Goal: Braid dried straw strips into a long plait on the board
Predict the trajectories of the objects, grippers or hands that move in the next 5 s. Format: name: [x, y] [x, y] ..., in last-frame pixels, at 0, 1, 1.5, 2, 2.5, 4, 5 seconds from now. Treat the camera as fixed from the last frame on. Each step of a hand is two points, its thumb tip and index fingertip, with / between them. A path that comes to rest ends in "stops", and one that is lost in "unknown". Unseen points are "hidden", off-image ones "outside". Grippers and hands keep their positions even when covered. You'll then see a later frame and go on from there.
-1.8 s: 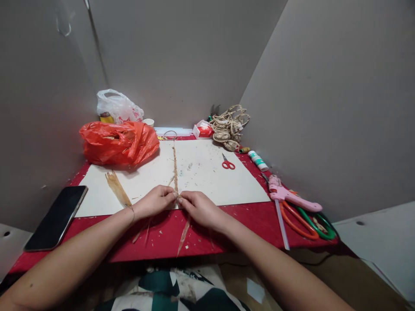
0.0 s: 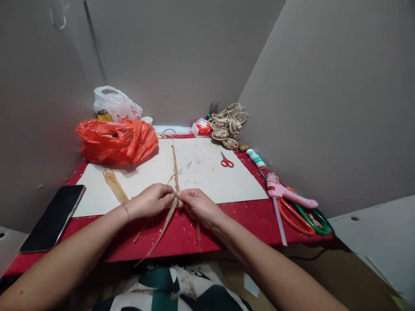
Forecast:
thin straw strip: [144, 226] [144, 226] [157, 196] [151, 191] [147, 190] [124, 189] [124, 189]
left hand: [176, 197]/[175, 206] [169, 180]/[159, 188] [161, 181]/[159, 185] [160, 171]/[156, 168] [160, 176]/[160, 174] [183, 193]/[173, 204] [182, 190]/[173, 202]
right hand: [176, 192]/[181, 204] [186, 194]/[188, 202] [185, 195]/[185, 204] [179, 191]/[179, 200] [174, 191]/[176, 201] [176, 196]/[173, 206] [177, 206]/[174, 210]

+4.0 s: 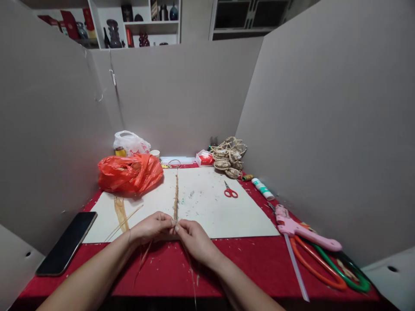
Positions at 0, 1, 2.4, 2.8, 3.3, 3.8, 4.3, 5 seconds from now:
braided straw plait: [176, 207] [176, 207] [171, 196] [170, 182] [173, 184] [169, 180] [170, 179] [174, 182]
left hand: [180, 222]/[172, 234] [179, 220]/[172, 232] [169, 208]/[169, 214] [171, 191]/[168, 194] [176, 189]/[170, 194] [171, 182]/[171, 189] [167, 184]/[165, 191] [171, 190]/[171, 195]
right hand: [176, 226]/[174, 236] [176, 236]/[174, 241] [175, 160]/[174, 162] [184, 151]/[184, 150] [177, 185]/[169, 183] [173, 180]/[175, 179] [172, 176]/[175, 183] [173, 172]/[176, 179]

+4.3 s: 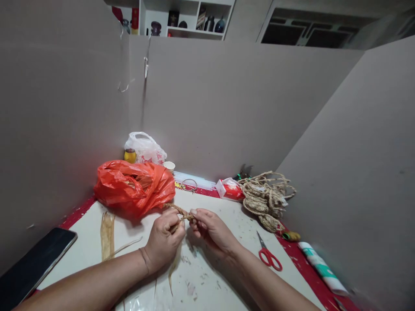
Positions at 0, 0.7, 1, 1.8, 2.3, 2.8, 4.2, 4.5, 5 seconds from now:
braided straw plait: [187, 216] [193, 223] [187, 217] [190, 229] [192, 232] [196, 231] [195, 220] [197, 219] [201, 213]
left hand: [182, 222]/[177, 235] [187, 235]/[185, 244] [186, 233]/[186, 237] [191, 249]/[191, 253] [188, 248]/[189, 250] [189, 243]/[193, 246] [188, 228]/[185, 239] [191, 230]/[186, 241] [201, 220]/[204, 226]
right hand: [192, 211]/[192, 222] [195, 208]/[198, 220] [190, 216]/[190, 217] [193, 231]/[191, 230] [198, 236]/[197, 235] [204, 235]/[200, 235] [199, 219]/[201, 216] [202, 215]/[204, 212] [203, 202]/[206, 201]

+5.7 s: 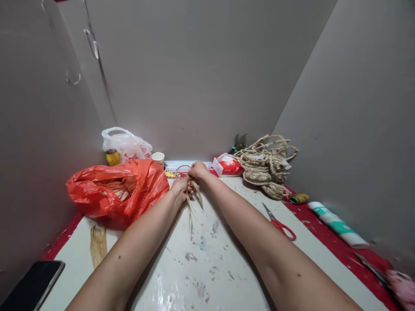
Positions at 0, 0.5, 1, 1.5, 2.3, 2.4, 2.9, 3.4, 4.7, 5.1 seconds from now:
braided straw plait: [190, 181] [191, 184] [190, 184] [192, 185] [192, 186] [192, 185] [192, 184] [193, 185] [193, 188] [192, 191]
wide dried straw strip: [99, 247] [99, 247] [99, 247] [99, 247] [99, 247] [99, 247] [99, 247] [99, 247] [99, 247] [102, 280]
left hand: [190, 180]/[191, 181] [192, 185]/[192, 186] [193, 188]/[197, 190] [194, 189]/[195, 194] [192, 187]/[195, 190] [192, 187]/[195, 190] [193, 189]/[195, 191] [195, 191]/[193, 192] [201, 213]/[200, 213] [109, 229]/[91, 245]
right hand: [192, 178]/[190, 175] [189, 181]/[188, 181] [189, 185]/[194, 193] [194, 192]/[195, 190] [192, 189]/[194, 193] [192, 190]/[195, 194] [193, 190]/[193, 193] [195, 193]/[196, 192] [190, 193]/[196, 192] [190, 194]/[195, 194]

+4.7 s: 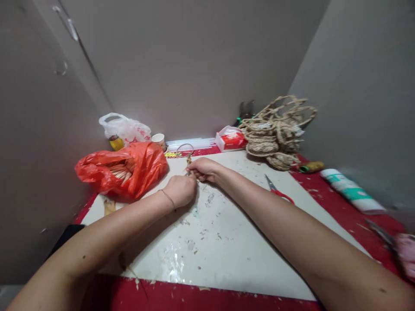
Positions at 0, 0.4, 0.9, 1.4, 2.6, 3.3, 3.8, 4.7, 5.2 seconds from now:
wide dried straw strip: [110, 208] [112, 237] [115, 266] [187, 199] [199, 187] [94, 223] [162, 234] stops
left hand: [196, 187]/[194, 187] [111, 201]/[99, 213] [115, 218]/[108, 217] [180, 171]/[173, 171] [191, 163]/[183, 159] [124, 194]/[143, 174] [188, 166]/[188, 171] [188, 153]/[186, 163] [192, 163]/[189, 164]
right hand: [187, 169]/[192, 168] [188, 171]/[192, 170] [189, 169]/[191, 170] [188, 166]/[189, 169] [186, 165]/[196, 164] [188, 166]/[198, 164] [189, 165]/[197, 164] [189, 168]/[201, 166] [197, 173]/[206, 172]

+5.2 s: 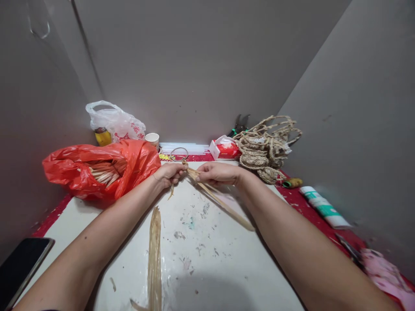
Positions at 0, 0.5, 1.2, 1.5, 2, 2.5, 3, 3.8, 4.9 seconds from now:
right hand: [195, 181]/[204, 180] [232, 148]/[233, 147] [187, 170]/[198, 173] [190, 171]/[200, 174] [193, 164]/[192, 168] [188, 173]/[192, 175] [190, 171]/[196, 177] [189, 165]/[191, 172] [189, 168]/[190, 174]

